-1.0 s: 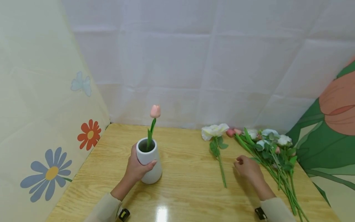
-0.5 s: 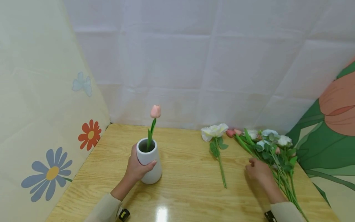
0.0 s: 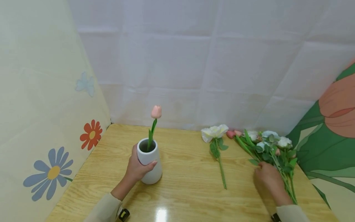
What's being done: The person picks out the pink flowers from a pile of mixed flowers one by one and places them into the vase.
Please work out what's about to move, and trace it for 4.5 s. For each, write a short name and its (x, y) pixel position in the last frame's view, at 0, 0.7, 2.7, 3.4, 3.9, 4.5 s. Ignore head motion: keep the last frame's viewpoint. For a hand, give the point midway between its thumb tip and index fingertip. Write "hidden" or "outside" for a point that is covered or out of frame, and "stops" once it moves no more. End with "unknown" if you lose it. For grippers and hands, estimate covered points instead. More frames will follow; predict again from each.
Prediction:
deep pink tulip: (245, 146) (245, 146) (248, 142) (256, 139) (256, 136) (253, 135)
right hand: (267, 167) (271, 168) (268, 164) (264, 162) (259, 160) (251, 159)

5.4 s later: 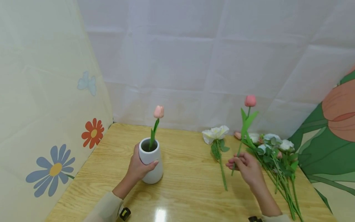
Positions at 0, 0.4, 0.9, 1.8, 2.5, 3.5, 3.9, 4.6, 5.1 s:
deep pink tulip: (244, 130) (240, 128) (235, 126) (223, 120) (209, 118) (198, 108) (190, 104) (166, 106) (158, 138)
right hand: (241, 156) (237, 155) (231, 153) (217, 150) (202, 150) (182, 137) (173, 132) (158, 136) (155, 142)

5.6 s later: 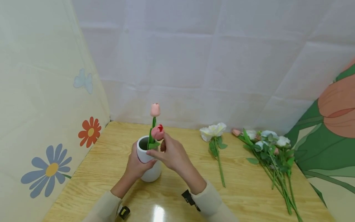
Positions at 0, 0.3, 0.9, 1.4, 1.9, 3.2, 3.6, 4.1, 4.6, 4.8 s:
right hand: (160, 148) (168, 148) (187, 147) (204, 149) (217, 152) (242, 157) (249, 158) (261, 162) (271, 167) (275, 169)

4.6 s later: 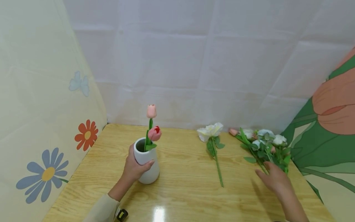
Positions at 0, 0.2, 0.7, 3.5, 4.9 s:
pale blue flower sprig: (267, 152) (267, 152) (267, 152) (272, 150) (243, 147)
right hand: (268, 165) (272, 168) (279, 175) (290, 180) (258, 169)

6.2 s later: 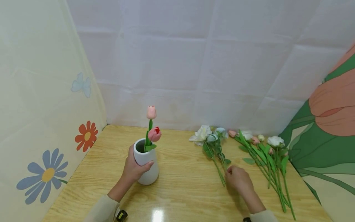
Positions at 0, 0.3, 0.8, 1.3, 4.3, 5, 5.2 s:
white peony sprig: (277, 160) (277, 160) (277, 160) (277, 160) hidden (233, 148) (228, 147)
right hand: (235, 172) (234, 173) (243, 171) (263, 173) unknown

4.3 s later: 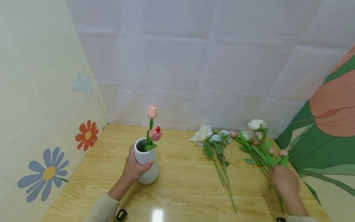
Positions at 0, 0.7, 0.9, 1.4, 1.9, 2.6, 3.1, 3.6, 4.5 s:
white peony sprig: hidden (233, 148) (228, 148) (219, 147) (213, 149) (210, 151) (202, 153) (197, 154) (197, 155)

